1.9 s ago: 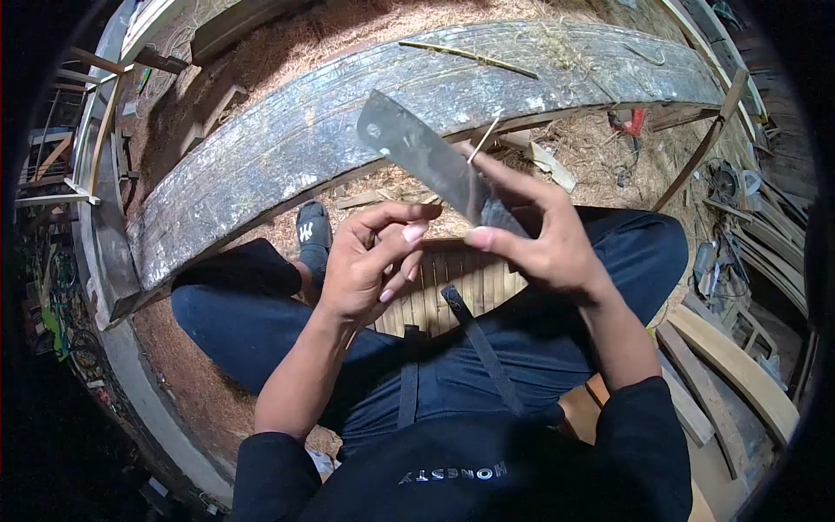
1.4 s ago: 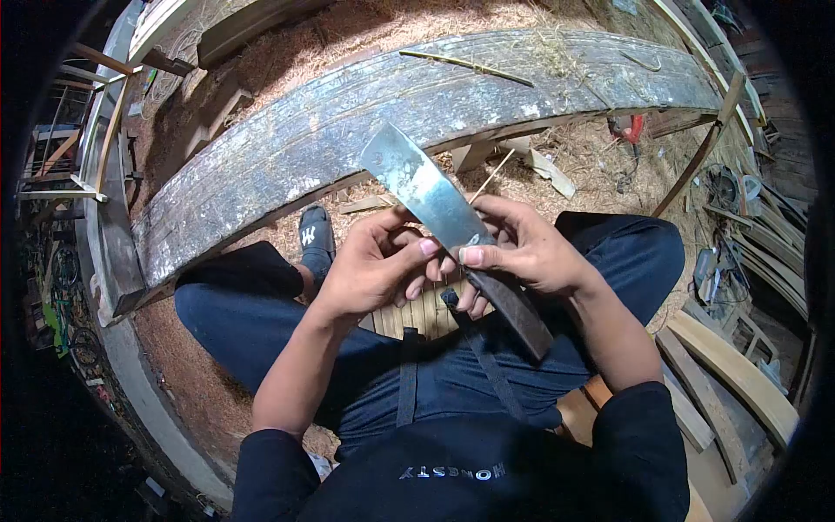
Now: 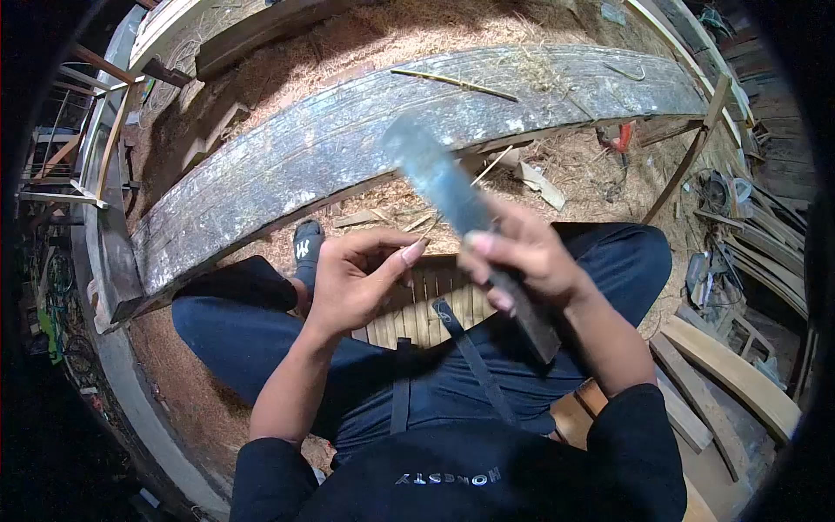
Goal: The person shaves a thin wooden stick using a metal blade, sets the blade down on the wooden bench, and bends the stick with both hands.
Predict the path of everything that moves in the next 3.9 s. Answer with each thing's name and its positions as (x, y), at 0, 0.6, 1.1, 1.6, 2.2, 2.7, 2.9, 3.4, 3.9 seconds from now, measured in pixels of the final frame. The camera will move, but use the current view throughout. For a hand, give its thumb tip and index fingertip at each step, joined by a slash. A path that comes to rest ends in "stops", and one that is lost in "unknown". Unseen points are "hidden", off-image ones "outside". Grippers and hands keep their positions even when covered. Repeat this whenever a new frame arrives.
metal cleaver blade with dark handle: (467, 219) (470, 213) (476, 205) (464, 220) (444, 246) (465, 221) (464, 223) (458, 233) (457, 230)
thin pale wooden stick: (432, 228) (427, 220) (434, 213) (430, 224) (457, 217) (434, 229) (433, 230) (430, 241) (429, 242)
left hand: (412, 251)/(419, 245) (408, 241)/(407, 238) (404, 242)/(404, 235) (417, 237)/(416, 230) (408, 250)/(411, 238) (414, 251)/(419, 238) stops
right hand: (475, 238)/(445, 212) (472, 223)/(446, 208) (481, 217)/(449, 194) (469, 234)/(440, 211) (450, 247)/(423, 249) (469, 230)/(440, 216) (469, 235)/(442, 228) (464, 240)/(440, 246) (458, 243)/(433, 236)

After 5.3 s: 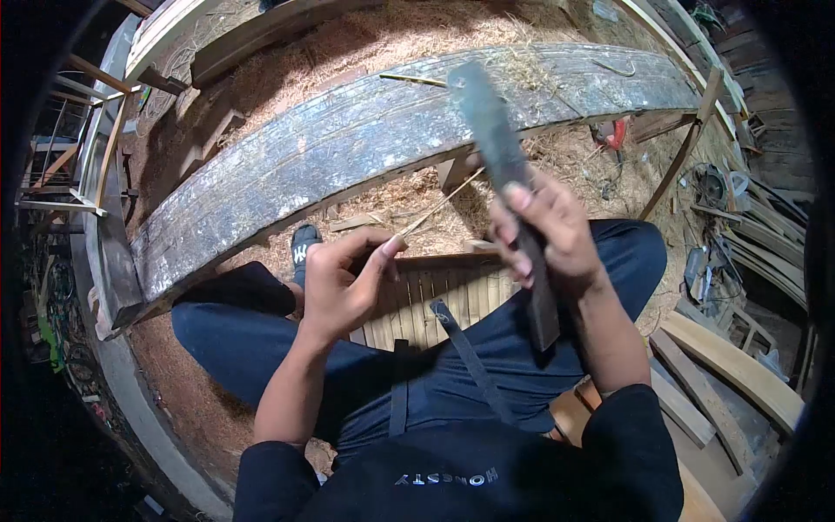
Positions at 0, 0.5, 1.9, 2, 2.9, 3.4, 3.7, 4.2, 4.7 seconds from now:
metal cleaver blade with dark handle: (510, 185) (475, 206) (442, 244) (437, 246) (451, 237) (448, 241) (440, 253) (435, 259) (436, 260)
thin pale wooden stick: (420, 222) (431, 226) hidden hidden hidden hidden (454, 218) stops
left hand: (394, 245)/(399, 248) (409, 246)/(412, 241) (419, 240)/(432, 233) (414, 250)/(426, 247) (423, 245)/(430, 239) (421, 246)/(426, 248) (414, 252)/(416, 252) (410, 260)/(411, 257) (411, 260)/(411, 265)
right hand: (514, 188)/(481, 168) (478, 216)/(446, 206) (437, 255)/(424, 253) (432, 258)/(426, 259) (445, 248)/(432, 248) (442, 254)/(433, 255) (436, 266)/(427, 268) (435, 273)/(424, 277) (436, 274)/(423, 277)

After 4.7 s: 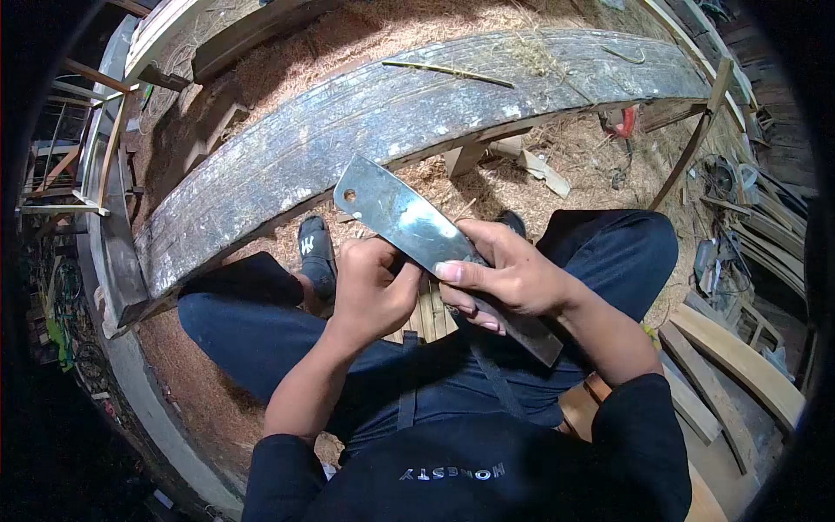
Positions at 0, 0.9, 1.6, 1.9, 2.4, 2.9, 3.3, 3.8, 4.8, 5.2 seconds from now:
metal cleaver blade with dark handle: (444, 252) (449, 245) (459, 239) (468, 228) (454, 242) (460, 239) (452, 246) (451, 249) (452, 249) (458, 245)
right hand: (443, 268)/(430, 270) (449, 261)/(439, 266) (455, 255)/(445, 259) (463, 243)/(452, 245) (449, 257)/(439, 263) (451, 252)/(442, 257) (445, 262)/(438, 269) (446, 264)/(439, 271) (444, 264)/(437, 270) (452, 258)/(441, 260)

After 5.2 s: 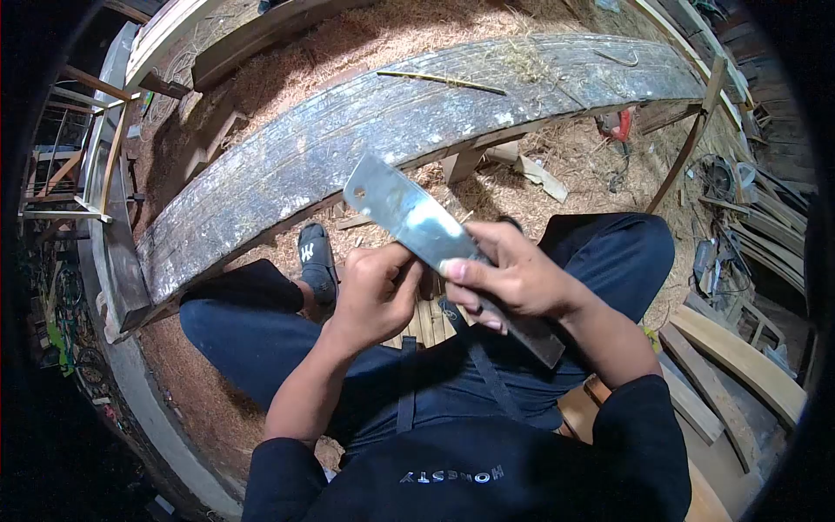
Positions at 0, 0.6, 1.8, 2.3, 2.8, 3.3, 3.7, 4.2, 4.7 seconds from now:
metal cleaver blade with dark handle: (451, 251) (461, 234) (515, 176) (508, 158) (528, 166) (482, 141) (440, 179) (412, 218) (410, 214)
thin pale wooden stick: hidden hidden (444, 233) (438, 228) (391, 212) (388, 217) (394, 215) (394, 233) (394, 230)
left hand: (424, 258)/(425, 260) (425, 255)/(426, 257) (423, 249)/(429, 268) (421, 247)/(431, 250) (385, 219)/(405, 215) (381, 218)/(391, 201) (385, 215)/(394, 202) (387, 217)/(391, 201) (387, 220)/(392, 209)
right hand: (445, 263)/(435, 266) (450, 252)/(442, 256) (496, 180)/(484, 179) (472, 176)/(475, 190) (505, 117)/(509, 120) (466, 163)/(477, 120) (437, 197)/(448, 162) (418, 245)/(423, 212) (421, 238)/(426, 215)

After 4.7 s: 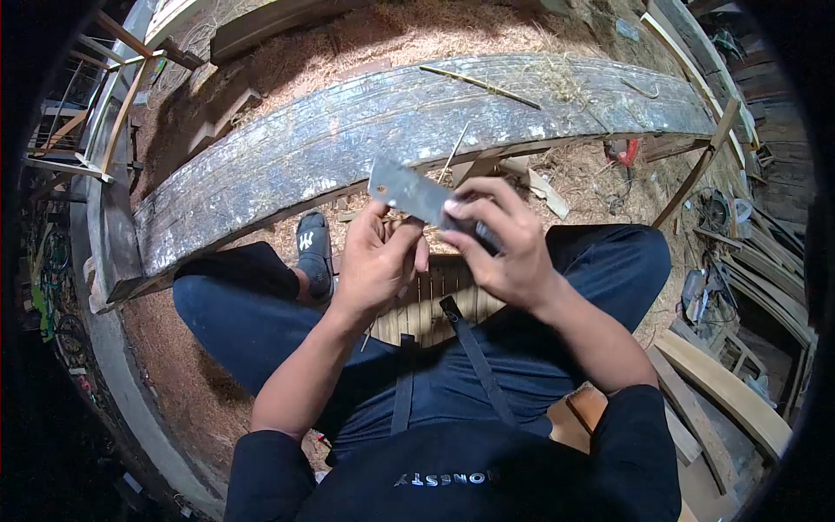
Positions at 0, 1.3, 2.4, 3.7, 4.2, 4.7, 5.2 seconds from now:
metal cleaver blade with dark handle: (444, 210) (448, 203) (448, 207) (421, 205) (433, 178) (445, 161) (441, 166)
left hand: (416, 214)/(421, 204) (419, 222)/(421, 212) (423, 224)/(427, 220) stops
right hand: (450, 236)/(459, 213) (454, 231)/(464, 207) (452, 233)/(465, 210) (430, 236)/(437, 206) (442, 208)/(449, 181) (450, 193)/(458, 175) (450, 198)/(461, 174)

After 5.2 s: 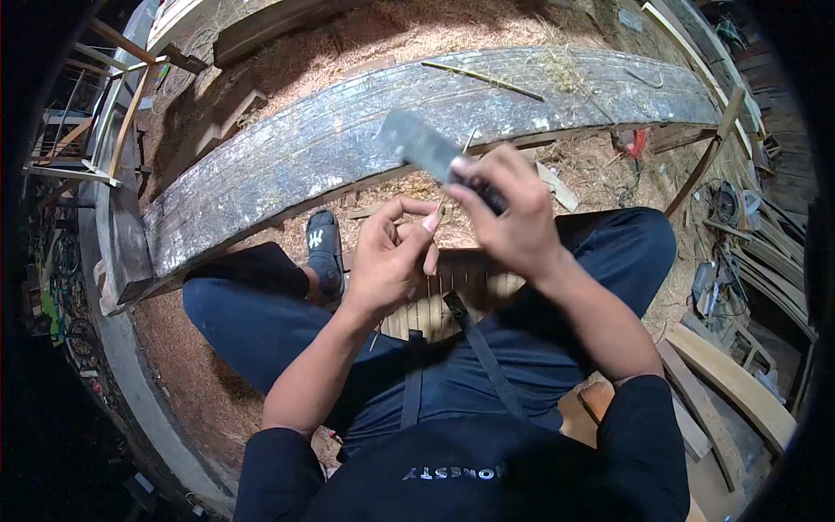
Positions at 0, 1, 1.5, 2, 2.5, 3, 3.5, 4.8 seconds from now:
metal cleaver blade with dark handle: (445, 161) (427, 191) (449, 160) (442, 168) (437, 178) (447, 157) (457, 148) (557, 168)
thin pale wooden stick: (438, 209) (429, 216) (436, 211) (436, 208) (435, 218) (437, 217) (434, 215) (466, 210)
left hand: (431, 218)/(435, 215) (426, 215)/(439, 209) (431, 216)/(438, 212) (433, 217)/(437, 210) (436, 222)/(442, 211) (435, 225)/(441, 214) (432, 228)/(437, 218) (449, 239)/(454, 221)
right hand: (455, 192)/(465, 168) (441, 217)/(447, 192) (456, 196)/(462, 171) (451, 200)/(458, 173) (451, 208)/(457, 182) (454, 190)/(463, 165) (463, 176)/(473, 153) (531, 147)/(514, 152)

